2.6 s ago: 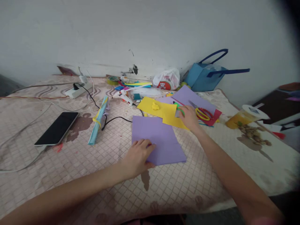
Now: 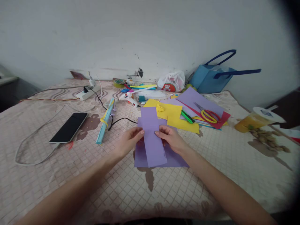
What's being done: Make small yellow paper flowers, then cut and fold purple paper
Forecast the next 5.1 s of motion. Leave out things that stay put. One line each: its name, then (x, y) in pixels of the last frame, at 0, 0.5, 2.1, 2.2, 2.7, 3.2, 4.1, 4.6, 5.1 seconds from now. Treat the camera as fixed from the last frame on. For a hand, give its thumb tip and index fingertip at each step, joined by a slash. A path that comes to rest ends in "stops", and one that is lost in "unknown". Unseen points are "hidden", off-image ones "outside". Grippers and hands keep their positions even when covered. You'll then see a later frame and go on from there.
purple paper strip: (153, 136) (147, 133) (141, 129) (140, 129) (146, 128) (144, 133) (138, 125) stops
scissors with red and yellow handles: (206, 114) (206, 114) hidden (218, 105) (173, 128) (168, 134) (162, 187) stops
left hand: (145, 132)/(145, 131) (147, 136)/(144, 140) (140, 130)/(141, 128) (139, 129)/(140, 128) (146, 130)/(144, 130) (150, 137)/(149, 132) (142, 130)/(144, 129) (141, 131)/(142, 130) (140, 132)/(142, 131)
right hand: (156, 132)/(159, 134) (154, 140)/(158, 143) unknown

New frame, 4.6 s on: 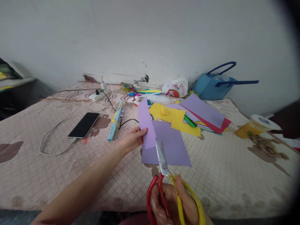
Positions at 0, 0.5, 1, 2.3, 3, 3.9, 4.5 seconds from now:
purple paper strip: (146, 124) (146, 125) (146, 125) (147, 126) (147, 127) (149, 129) (150, 130)
left hand: (150, 130)/(151, 129) (149, 131)/(150, 130) (149, 132)/(150, 131) (149, 134)/(150, 132) (150, 136)/(151, 133) (151, 137)/(154, 135) (152, 139)/(155, 136)
right hand: (178, 173)/(156, 205) (174, 173)/(161, 204) (175, 175)/(165, 206) (177, 180)/(165, 210) (178, 179)/(165, 208) (178, 180)/(165, 204) (177, 178)/(164, 203)

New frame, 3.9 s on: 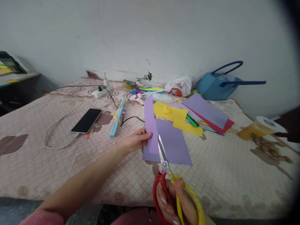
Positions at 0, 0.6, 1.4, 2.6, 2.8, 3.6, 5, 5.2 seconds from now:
purple paper strip: (151, 126) (152, 128) (153, 129) (152, 132) (153, 132) (152, 133) (154, 135) (154, 135)
left hand: (153, 135)/(156, 132) (154, 137)/(157, 134) (155, 139)/(158, 136) (152, 132)/(156, 133) (152, 134)/(153, 135) (152, 135)/(153, 135) (153, 138)/(155, 138) (154, 139)/(156, 139)

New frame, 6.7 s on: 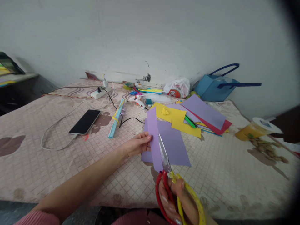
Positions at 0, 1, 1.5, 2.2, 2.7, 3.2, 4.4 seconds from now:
purple paper strip: (154, 138) (153, 138) (150, 136) (147, 139) (147, 143) (153, 143) (156, 145)
scissors with red and yellow handles: (168, 174) (168, 175) (170, 190) (197, 165) (192, 156) (182, 163) (181, 154)
left hand: (152, 138)/(154, 139) (152, 138)/(152, 138) (149, 130)/(149, 133) (149, 130)/(149, 132) (150, 134)/(149, 136) (152, 138)/(152, 135) (158, 147)/(155, 144)
right hand: (181, 179)/(165, 200) (182, 182)/(165, 200) (184, 192)/(166, 214) (190, 166)/(189, 161) (185, 157)/(187, 149) (176, 166)/(178, 156) (177, 156)/(183, 148)

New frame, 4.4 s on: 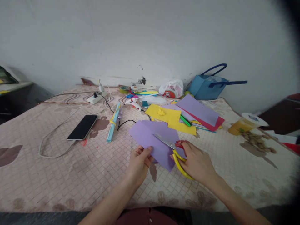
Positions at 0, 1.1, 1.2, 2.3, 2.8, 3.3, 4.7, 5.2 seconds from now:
purple paper strip: (153, 145) (154, 146) (154, 146) (154, 147) (154, 148) (155, 148) (157, 150) (157, 152)
left hand: (154, 147)/(151, 144) (155, 149)/(150, 150) (154, 149)/(149, 150) (156, 151)/(153, 148) (156, 151)/(153, 149) (157, 152)/(155, 149) (160, 154)/(159, 157) (152, 150)/(153, 152)

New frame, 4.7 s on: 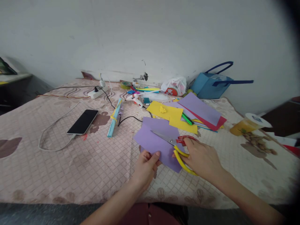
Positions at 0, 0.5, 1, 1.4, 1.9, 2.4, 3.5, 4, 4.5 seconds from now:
purple paper strip: (158, 148) (159, 149) (158, 151) (158, 150) (159, 150) (160, 154) (164, 156) (165, 151) (152, 132)
scissors with red and yellow handles: (178, 147) (179, 147) (178, 148) (178, 147) (179, 148) (178, 148) (191, 144) (186, 148) (183, 169)
left hand: (161, 151)/(160, 154) (154, 147)/(154, 149) (155, 147)/(155, 148) (156, 147)/(155, 146) (156, 148)/(156, 148) (156, 149)/(155, 156) (161, 156)/(166, 144) (149, 152)/(145, 135) (152, 138)/(153, 136)
right hand: (175, 151)/(184, 146) (176, 152)/(185, 146) (176, 153)/(184, 145) (176, 153)/(184, 145) (177, 152)/(185, 147) (175, 153)/(183, 146) (182, 141)/(175, 152) (173, 157)/(180, 160) (182, 166)/(171, 176)

